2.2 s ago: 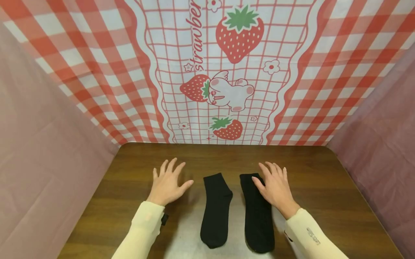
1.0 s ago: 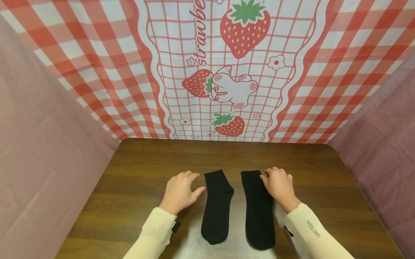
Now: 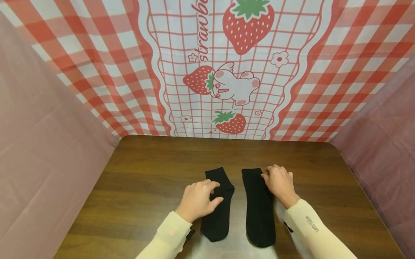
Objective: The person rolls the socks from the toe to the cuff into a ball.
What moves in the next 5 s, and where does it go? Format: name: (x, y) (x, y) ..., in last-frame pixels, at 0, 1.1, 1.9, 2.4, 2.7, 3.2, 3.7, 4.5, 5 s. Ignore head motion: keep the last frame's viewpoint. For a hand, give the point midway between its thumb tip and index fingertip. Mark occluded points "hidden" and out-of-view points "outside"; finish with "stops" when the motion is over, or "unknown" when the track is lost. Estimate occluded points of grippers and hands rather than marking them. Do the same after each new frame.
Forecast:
left hand: (225, 191) (244, 209) (256, 219) (261, 228) (265, 234) (266, 240) (265, 243) (261, 242) (261, 241)

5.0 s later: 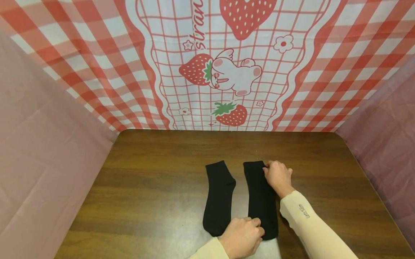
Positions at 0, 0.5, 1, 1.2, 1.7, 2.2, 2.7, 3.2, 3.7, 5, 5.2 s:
black sock: (261, 200) (261, 200) (261, 198) (261, 198) (260, 197) (258, 196) (256, 195) (253, 194) (248, 192) (235, 190) (233, 191)
left hand: (264, 237) (265, 237) (265, 237) (265, 236) (264, 236) (262, 235) (259, 234) (256, 234) (251, 232) (236, 232) (233, 232)
right hand: (268, 166) (269, 166) (269, 165) (269, 164) (269, 162) (266, 160) (265, 159) (261, 157) (257, 156) (247, 154) (245, 154)

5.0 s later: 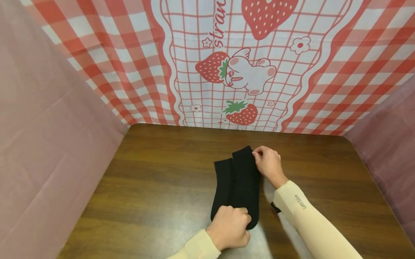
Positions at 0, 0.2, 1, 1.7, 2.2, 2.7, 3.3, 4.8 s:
black sock: (246, 187) (244, 187) (235, 188) (230, 190) stops
left hand: (245, 228) (243, 228) (235, 227) (230, 229) (229, 230) (226, 231) (223, 231) (216, 228)
right hand: (257, 152) (255, 152) (246, 154) (239, 155) (236, 157) (235, 158) (236, 161) (239, 160)

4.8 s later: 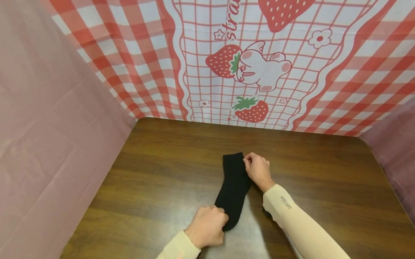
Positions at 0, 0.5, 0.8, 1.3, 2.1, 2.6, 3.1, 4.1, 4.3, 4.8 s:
left hand: (222, 227) (232, 228) (233, 228) (235, 227) (233, 225) (233, 224) stops
right hand: (248, 159) (250, 165) (250, 182) (252, 198) (247, 216) (243, 226) (241, 227) (241, 221) (239, 224) (240, 219)

